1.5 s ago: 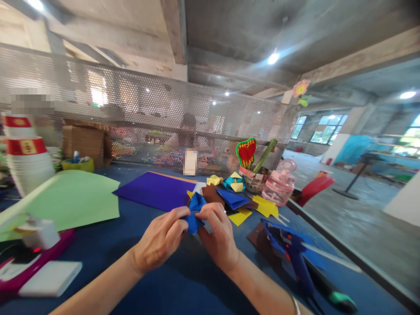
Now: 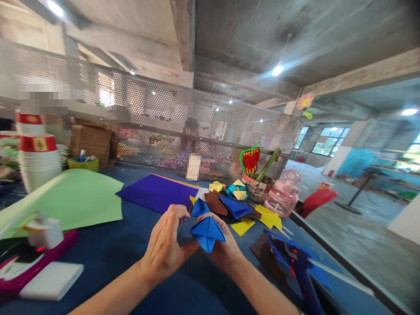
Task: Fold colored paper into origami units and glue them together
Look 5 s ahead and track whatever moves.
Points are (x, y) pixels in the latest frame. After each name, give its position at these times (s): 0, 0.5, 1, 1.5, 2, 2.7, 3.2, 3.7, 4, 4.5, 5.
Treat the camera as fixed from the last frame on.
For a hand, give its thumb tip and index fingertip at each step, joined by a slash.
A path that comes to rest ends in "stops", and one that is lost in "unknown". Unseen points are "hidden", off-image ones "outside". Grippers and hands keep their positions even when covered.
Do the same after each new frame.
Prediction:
blue folded origami unit: (207, 233) (207, 240) (203, 238) (193, 222) (192, 225) (189, 225) stops
left hand: (196, 233)/(191, 219) (197, 240)/(196, 235) (196, 235)/(204, 223) (180, 227)/(189, 220) (184, 226)/(187, 226) (181, 229)/(189, 225) (182, 226)/(183, 227) (186, 226)/(189, 219) (186, 225)/(189, 229) (195, 230)/(194, 230) (188, 227)/(191, 226)
right hand: (202, 226)/(203, 223) (197, 236)/(199, 233) (196, 237)/(196, 233) (198, 229)/(202, 211) (202, 226)/(197, 223) (201, 236)/(194, 236) (205, 227)/(201, 231) (200, 223)/(200, 221) (197, 221)/(198, 221) (198, 223)/(199, 228) (194, 229)/(192, 227)

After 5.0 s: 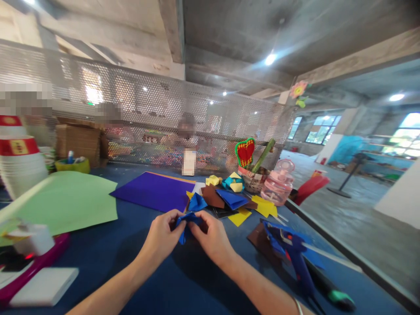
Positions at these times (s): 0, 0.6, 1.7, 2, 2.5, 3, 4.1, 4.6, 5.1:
blue folded origami unit: (186, 222) (187, 228) (186, 229) (186, 231) (187, 232) stops
left hand: (185, 222)/(189, 221) (184, 229)/(188, 229) (186, 229)/(186, 230) (187, 231)/(187, 232) (191, 219)/(188, 220) (192, 220)/(189, 221) (192, 224)/(191, 223) stops
right hand: (190, 223)/(189, 222) (193, 231)/(196, 231) (191, 227)/(192, 226) (192, 221)/(191, 222) (192, 222)/(192, 223) (192, 223)/(192, 220) (192, 221)/(192, 219) (278, 285)/(280, 280) (282, 246)/(287, 248)

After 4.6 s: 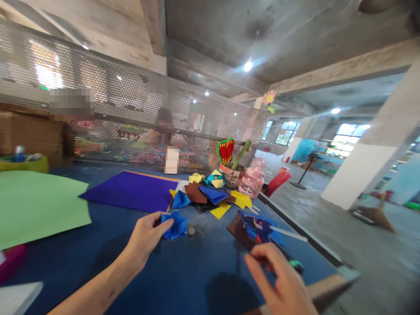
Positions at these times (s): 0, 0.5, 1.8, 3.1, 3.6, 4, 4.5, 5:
blue folded origami unit: (175, 226) (174, 226) (178, 237) stops
blue hot glue gun: (261, 229) (260, 229) (210, 249) (209, 252) (239, 228) (253, 219) (254, 228) (256, 228)
left hand: (177, 219)/(176, 220) (176, 220)/(174, 219) (179, 230)/(181, 229) stops
right hand: (251, 261)/(252, 257) (255, 230)/(258, 232) (202, 253)/(204, 246) (204, 255)/(205, 251) (233, 229)/(234, 222) (245, 217)/(249, 226) (253, 238)/(262, 238) (195, 228)/(193, 224)

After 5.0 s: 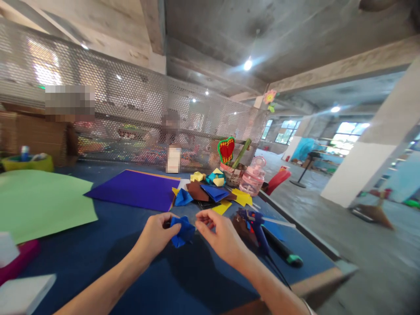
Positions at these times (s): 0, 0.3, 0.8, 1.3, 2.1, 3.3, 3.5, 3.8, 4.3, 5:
blue folded origami unit: (182, 231) (178, 226) (182, 230) (181, 231) (180, 230) (177, 235) (178, 235) (177, 231) (177, 242) (176, 243)
left hand: (183, 225)/(183, 224) (182, 220)/(181, 220) (185, 214)/(181, 226) (185, 217)/(183, 223) (185, 218)/(184, 221) (179, 221)/(181, 226) (180, 224)/(183, 226) (177, 227)/(182, 230) (179, 232)/(180, 234) (176, 231)/(180, 236)
right hand: (198, 224)/(197, 220) (186, 220)/(185, 219) (188, 222)/(186, 219) (189, 224)/(186, 222) (190, 224)/(183, 223) (185, 228)/(184, 230) (188, 229)/(186, 230) (188, 232)/(185, 232) stops

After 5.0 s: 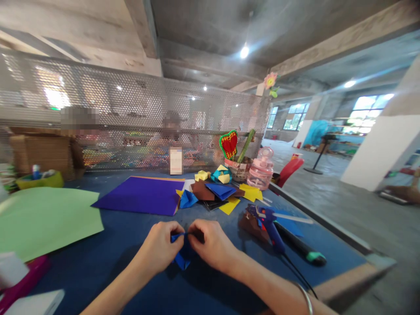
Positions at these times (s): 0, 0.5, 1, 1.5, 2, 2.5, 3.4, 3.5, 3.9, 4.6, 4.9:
blue folded origami unit: (181, 249) (183, 242) (184, 226) (188, 230) (188, 227) (191, 223) (188, 234) (188, 234) (188, 238) stops
left hand: (181, 236)/(186, 240) (183, 231)/(187, 235) (178, 219)/(179, 221) (185, 221)/(185, 226) (179, 220)/(178, 227) (189, 223)/(187, 218) (187, 225)/(189, 222) (187, 225)/(190, 222) (188, 224)/(190, 223) (189, 225)/(191, 224) (189, 228)/(190, 228)
right hand: (193, 237)/(189, 238) (193, 233)/(189, 234) (189, 223)/(188, 218) (192, 226)/(195, 238) (185, 232)/(184, 228) (194, 223)/(194, 229) (196, 223)/(192, 224) (196, 223)/(191, 224) (193, 225)/(188, 224) (192, 226)/(188, 223) (192, 230)/(189, 231)

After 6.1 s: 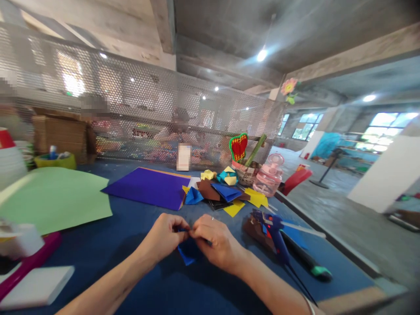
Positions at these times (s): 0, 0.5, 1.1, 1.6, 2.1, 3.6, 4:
blue folded origami unit: (188, 250) (188, 245) (189, 234) (188, 245) (190, 248) (196, 231) (192, 233)
left hand: (189, 234)/(191, 236) (186, 228)/(192, 233) (184, 231)/(192, 235) (186, 228)/(189, 235) (185, 229)/(192, 237) (198, 221)/(197, 221) (193, 224)/(197, 224)
right hand: (196, 235)/(191, 243) (194, 226)/(196, 229) (197, 235)/(195, 238) (195, 234)/(193, 237) (200, 236)/(200, 238) (202, 223)/(200, 224) (200, 225)/(194, 226)

